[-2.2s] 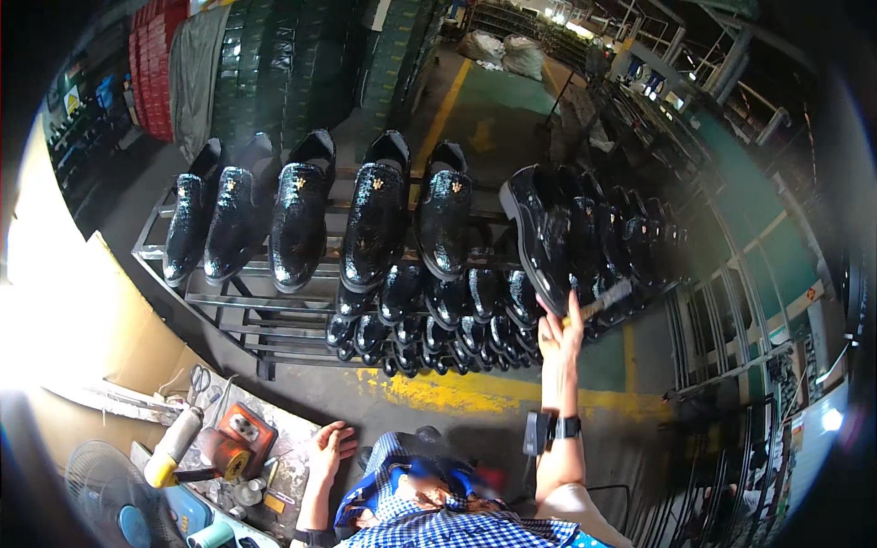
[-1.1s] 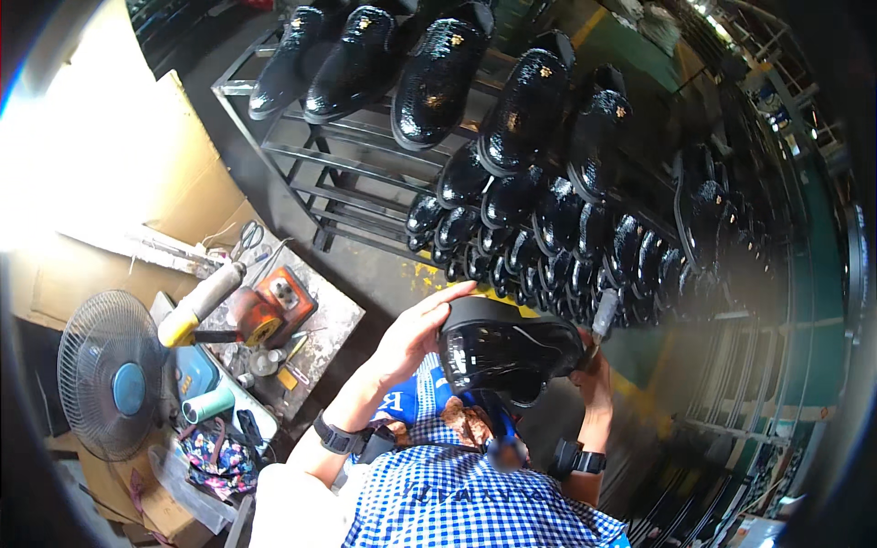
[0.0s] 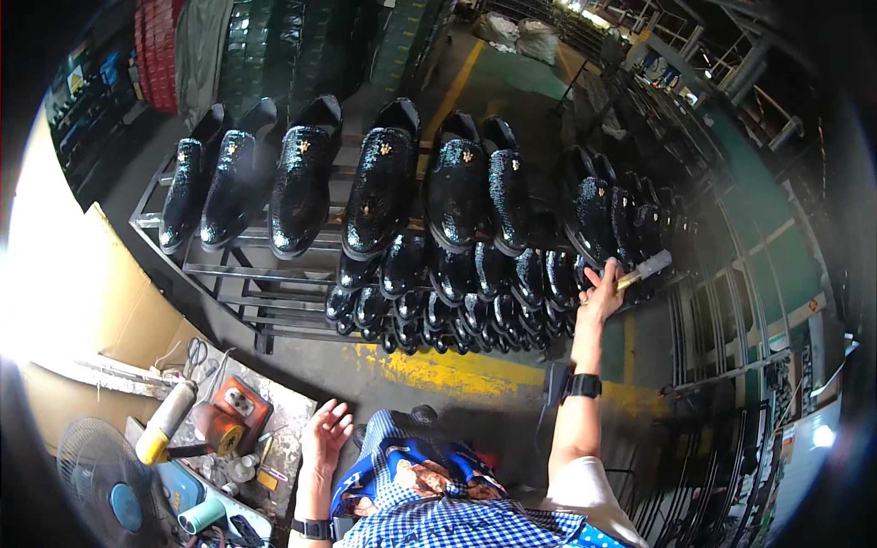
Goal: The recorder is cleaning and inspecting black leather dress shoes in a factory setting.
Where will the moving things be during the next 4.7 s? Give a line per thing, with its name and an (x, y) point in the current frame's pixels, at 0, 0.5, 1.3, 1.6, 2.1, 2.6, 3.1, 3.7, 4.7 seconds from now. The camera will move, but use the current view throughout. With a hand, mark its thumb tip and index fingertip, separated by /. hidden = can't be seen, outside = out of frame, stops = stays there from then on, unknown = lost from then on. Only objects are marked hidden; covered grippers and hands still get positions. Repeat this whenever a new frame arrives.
brush with yellow handle: (644, 270) (629, 290) (525, 336) (515, 338) (612, 325) (629, 274) (606, 349) (658, 255) (643, 281)
glossy black loafer: (591, 212) (588, 216) (405, 406) (389, 413) (557, 242) (566, 205) stops
glossy black loafer: (623, 219) (623, 219) (623, 219) (623, 219) (623, 219) (623, 219) (623, 219) (623, 219) (554, 234)
left hand: (325, 413)/(334, 403) (329, 409)/(336, 400) (360, 435)/(343, 368) (357, 436)/(342, 378) (309, 394)/(325, 377) (303, 421)/(312, 415) (294, 412)/(302, 411) (319, 411)/(328, 406) (348, 399)/(354, 390)
right hand: (611, 258)/(612, 262) (611, 281)/(595, 280) (506, 397)/(500, 346) (496, 396)/(488, 349) (585, 325)/(567, 332) (593, 274)/(591, 275) (574, 346)/(575, 343) (641, 251)/(639, 253) (619, 310)/(600, 290)

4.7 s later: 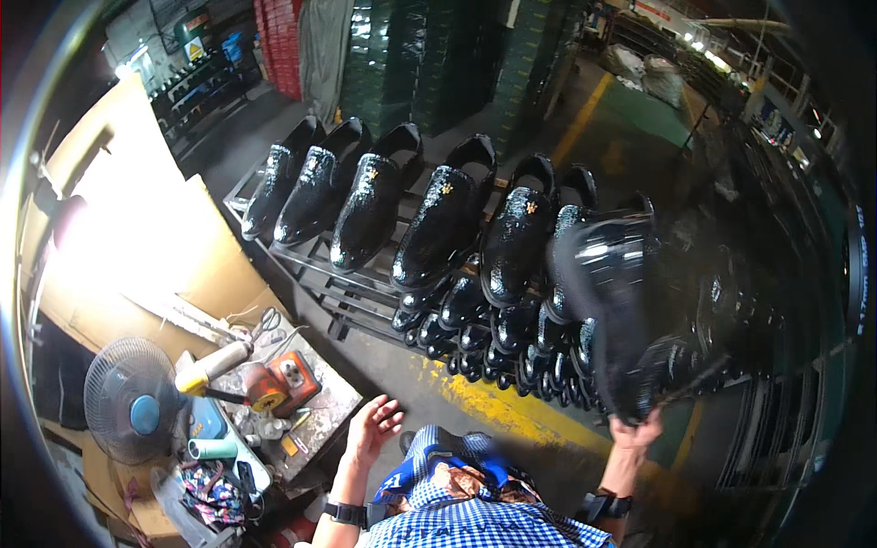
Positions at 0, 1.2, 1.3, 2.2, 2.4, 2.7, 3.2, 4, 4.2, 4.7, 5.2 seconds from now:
brush with yellow handle: (692, 384) (499, 400) (505, 401) (522, 393) (531, 393) (659, 403) (700, 318) (736, 390) (727, 416) (665, 410) (595, 404)
glossy black loafer: (612, 308) (416, 432) (413, 431) (403, 424) (405, 422) (535, 339) (685, 289) stops
glossy black loafer: hidden hidden hidden hidden hidden hidden (723, 318) (724, 317) (720, 330) (517, 391) (468, 419)
left hand: (372, 405)/(383, 399) (314, 400)/(343, 381) (318, 405)/(343, 382) (336, 395)/(364, 407) (334, 390)/(366, 405) (350, 399)/(368, 391) (355, 406)/(366, 399) (363, 413)/(373, 409) (356, 413)/(364, 406) (366, 356)/(406, 355) (365, 388)/(397, 359)
right hand: (656, 409)/(645, 380) (480, 447)/(494, 414) (483, 448)/(498, 414) (496, 438)/(502, 416) (491, 441)/(497, 416) (607, 418)/(605, 403) (692, 331)/(684, 343) (729, 367)/(714, 365) (712, 410)/(697, 402) (600, 439)/(602, 399) (549, 444)/(566, 389)

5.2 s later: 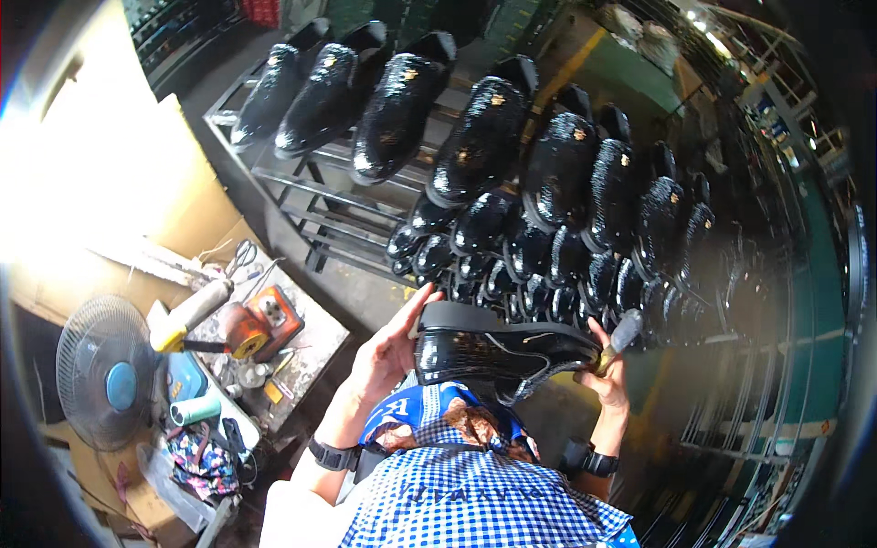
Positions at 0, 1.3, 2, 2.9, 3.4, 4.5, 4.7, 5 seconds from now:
brush with yellow handle: (621, 338) (738, 348) (732, 385) (617, 388) (612, 419) (749, 356) (753, 337) (750, 369)
glossy black loafer: (504, 352) (725, 269) stops
glossy black loafer: hidden (737, 290) (743, 308) (543, 380) (539, 395) (735, 285) stops
left hand: (403, 323)/(430, 287) (397, 323)/(405, 320) (441, 327)/(445, 326) (494, 323)/(513, 329) (507, 354)/(516, 342) (515, 338)/(516, 334) (506, 339)/(506, 334) (508, 332)/(509, 329)
right hand: (578, 378)/(591, 322) (726, 327)/(716, 334) (723, 365)/(714, 354) (574, 423)/(594, 387) (567, 441)/(583, 415) (742, 339)/(732, 345) (741, 327)/(734, 333) (745, 348)/(737, 346)

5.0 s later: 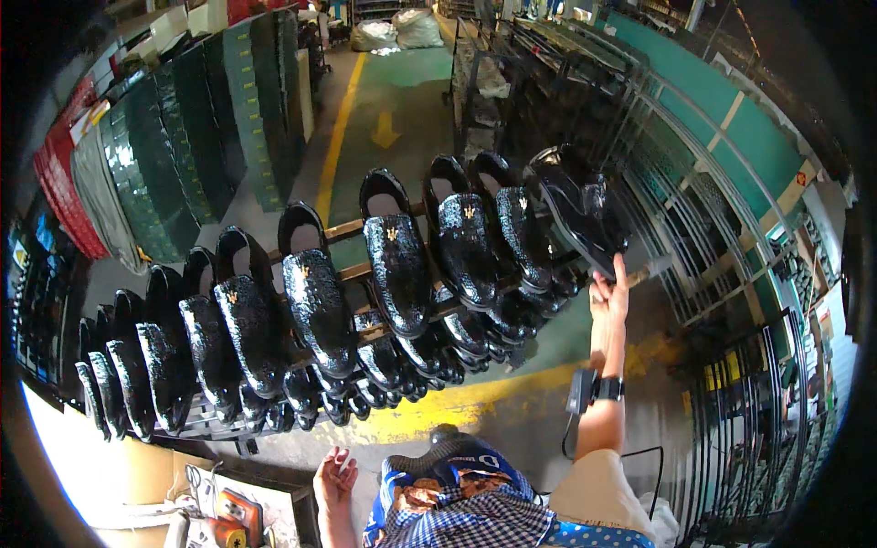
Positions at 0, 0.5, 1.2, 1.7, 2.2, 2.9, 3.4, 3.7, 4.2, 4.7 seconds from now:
brush with yellow handle: (647, 271) (609, 334) (523, 409) (658, 313) (664, 245) (670, 250) (612, 298) (554, 332) (543, 363) (680, 291)
glossy black loafer: (577, 212) (443, 388) (384, 459) (605, 231) (564, 215) stops
glossy black loafer: (602, 208) (602, 208) (602, 208) (602, 208) (602, 208) (605, 197) (474, 302) (406, 427) (401, 440) (641, 222)
left hand: (328, 457)/(336, 449) (290, 424)/(335, 408) (336, 470)/(333, 426) (316, 449)/(331, 430) (330, 456)/(339, 443) (332, 459)/(339, 446) (317, 433)/(333, 418) (304, 429)/(315, 401) (316, 443)/(321, 407) (316, 458)/(330, 441)
right hand: (619, 257)/(607, 264) (560, 375)/(542, 349) (498, 413)/(495, 366) (627, 301)/(616, 302) (635, 238)/(633, 241) (644, 243)/(644, 230) (588, 325)/(570, 326) (511, 390)/(506, 356) (505, 410)/(500, 362) (648, 270)/(642, 263)

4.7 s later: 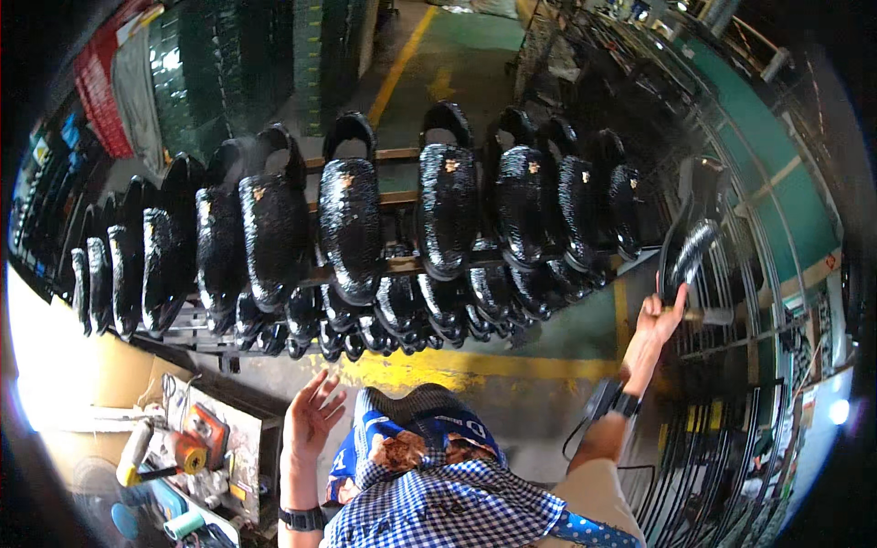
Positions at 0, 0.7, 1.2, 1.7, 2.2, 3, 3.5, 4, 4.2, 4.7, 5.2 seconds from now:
brush with yellow handle: (704, 315) (575, 328) (487, 376) (415, 383) (338, 373) (297, 396) (323, 402) (386, 405) (394, 407) (371, 392) (328, 381)
glossy black loafer: hidden hidden hidden (180, 356) (180, 423) (189, 445) (170, 383) (176, 330) stops
glossy black loafer: hidden hidden hidden (221, 315) (221, 315) (221, 315) (221, 315) (243, 312) (251, 311) (249, 386) (222, 398)
left hand: (304, 387)/(323, 373) (279, 372)/(284, 362) (237, 295)/(235, 287) (213, 365)/(213, 364) (232, 445)/(210, 438) (232, 454)/(237, 454) (211, 391)/(208, 388) (245, 279)/(229, 263) (265, 277)/(265, 268) (257, 407)/(258, 398) (255, 441)/(226, 417)
right hand: (680, 284)/(676, 276) (547, 327)/(544, 335) (468, 382)/(476, 393) (405, 394)/(414, 402) (337, 386)/(348, 390) (298, 410)/(304, 408) (325, 411)/(331, 409) (382, 415)/(394, 419) (398, 419)/(405, 414) (371, 405)/(380, 410) (323, 397)/(332, 400)

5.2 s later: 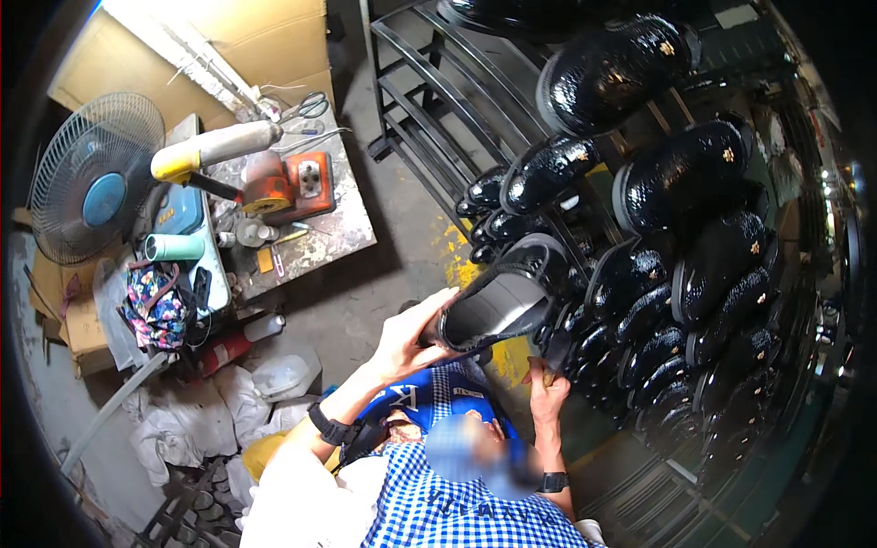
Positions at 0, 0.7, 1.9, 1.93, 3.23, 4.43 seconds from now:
brush with yellow handle: (554, 356) (545, 351) (560, 422) (558, 419) (568, 372) (521, 389)
glossy black loafer: (502, 297) (509, 291) hidden hidden (593, 237) (593, 237)
glossy black loafer: (625, 274) (625, 274) (604, 307) (596, 308) (487, 342) (472, 347)
left hand: (454, 348)/(451, 294) (445, 331)/(453, 286) (628, 274)/(632, 255) (628, 281)/(624, 267) (453, 349)/(457, 328) (446, 353)/(449, 335)
right hand: (534, 362)/(530, 365) (528, 361)/(524, 366) (544, 422)/(531, 431) (544, 423)/(531, 432) (539, 376)/(531, 382) (550, 402)/(555, 386)

